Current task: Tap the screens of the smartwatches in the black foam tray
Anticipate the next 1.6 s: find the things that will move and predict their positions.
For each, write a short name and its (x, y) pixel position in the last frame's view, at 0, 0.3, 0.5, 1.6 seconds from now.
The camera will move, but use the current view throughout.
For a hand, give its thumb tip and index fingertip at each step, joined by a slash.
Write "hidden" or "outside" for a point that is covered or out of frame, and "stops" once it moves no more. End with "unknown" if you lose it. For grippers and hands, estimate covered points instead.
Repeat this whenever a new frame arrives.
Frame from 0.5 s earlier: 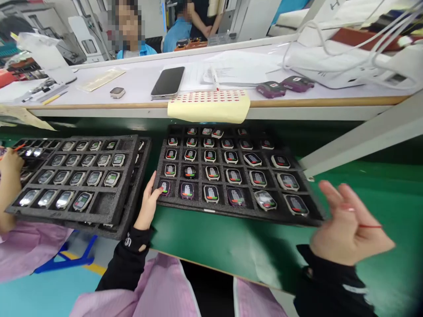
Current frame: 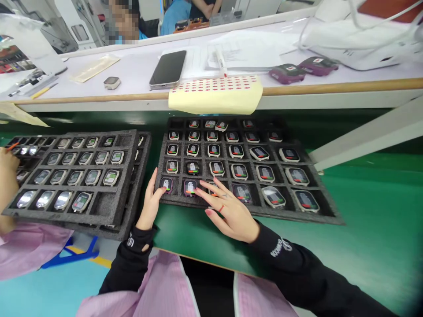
right hand: (206, 206)/(195, 188) (212, 204)/(201, 188) (233, 201)/(221, 186) (276, 202)/(256, 191)

